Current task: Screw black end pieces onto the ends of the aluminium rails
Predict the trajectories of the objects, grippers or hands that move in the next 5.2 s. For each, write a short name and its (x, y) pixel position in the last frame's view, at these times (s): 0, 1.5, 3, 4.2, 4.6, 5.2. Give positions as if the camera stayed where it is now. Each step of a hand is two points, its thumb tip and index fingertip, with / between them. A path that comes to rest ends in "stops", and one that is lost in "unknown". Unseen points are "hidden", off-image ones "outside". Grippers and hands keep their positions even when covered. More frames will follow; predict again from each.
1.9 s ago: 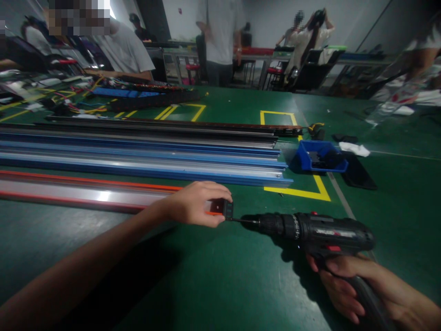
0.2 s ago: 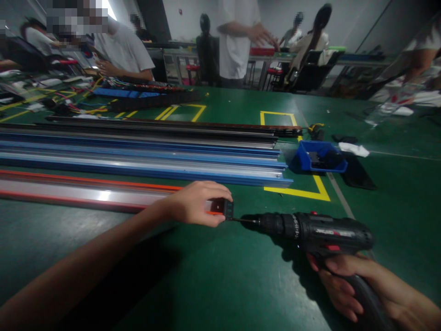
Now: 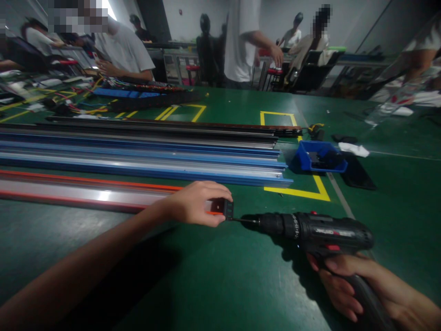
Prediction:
black cordless drill: (324, 236) (306, 218) stops
left hand: (222, 220)/(233, 205) (213, 207)/(219, 203) (215, 207)/(220, 205) (219, 198)/(219, 205) stops
right hand: (329, 264)/(315, 268) (310, 242)/(297, 243) (313, 247)/(300, 251) stops

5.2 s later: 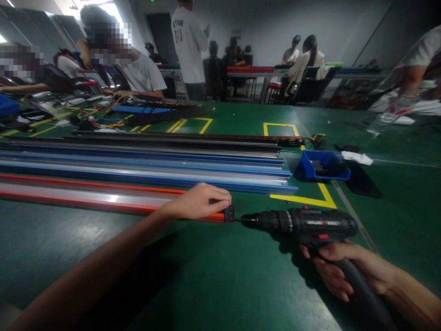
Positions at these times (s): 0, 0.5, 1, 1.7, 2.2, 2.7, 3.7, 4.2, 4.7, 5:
left hand: (230, 205)/(226, 213) (230, 204)/(227, 212) (229, 205)/(226, 212) (219, 225)/(230, 207) stops

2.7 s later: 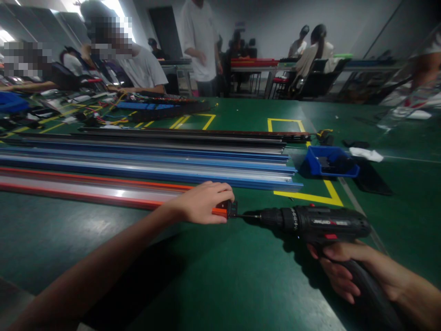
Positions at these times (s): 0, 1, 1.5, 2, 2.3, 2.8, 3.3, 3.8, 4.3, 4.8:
right hand: (325, 249)/(316, 255) (323, 248)/(311, 253) (324, 249)/(306, 250) (324, 249)/(308, 251) (327, 250)/(310, 252) (327, 250)/(315, 255) (326, 250)/(316, 255) (325, 249)/(308, 251) (326, 251)/(312, 254) (327, 251)/(315, 256)

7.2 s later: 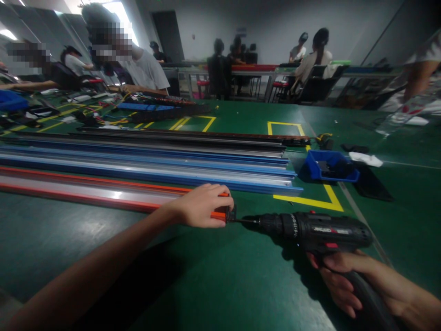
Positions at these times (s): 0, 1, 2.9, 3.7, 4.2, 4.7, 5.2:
left hand: (224, 224)/(228, 213) (224, 225)/(228, 214) (253, 275)/(272, 268) (232, 204)/(232, 207) stops

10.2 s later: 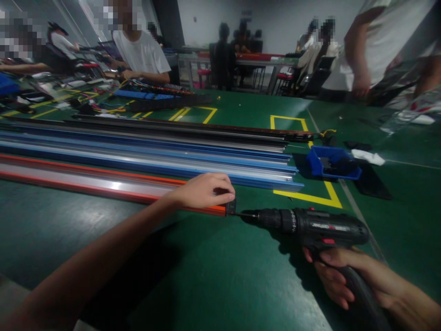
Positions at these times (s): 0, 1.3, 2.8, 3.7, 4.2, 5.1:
right hand: (322, 254)/(309, 258) (321, 253)/(310, 258) (323, 249)/(298, 252) (317, 252)/(307, 257) stops

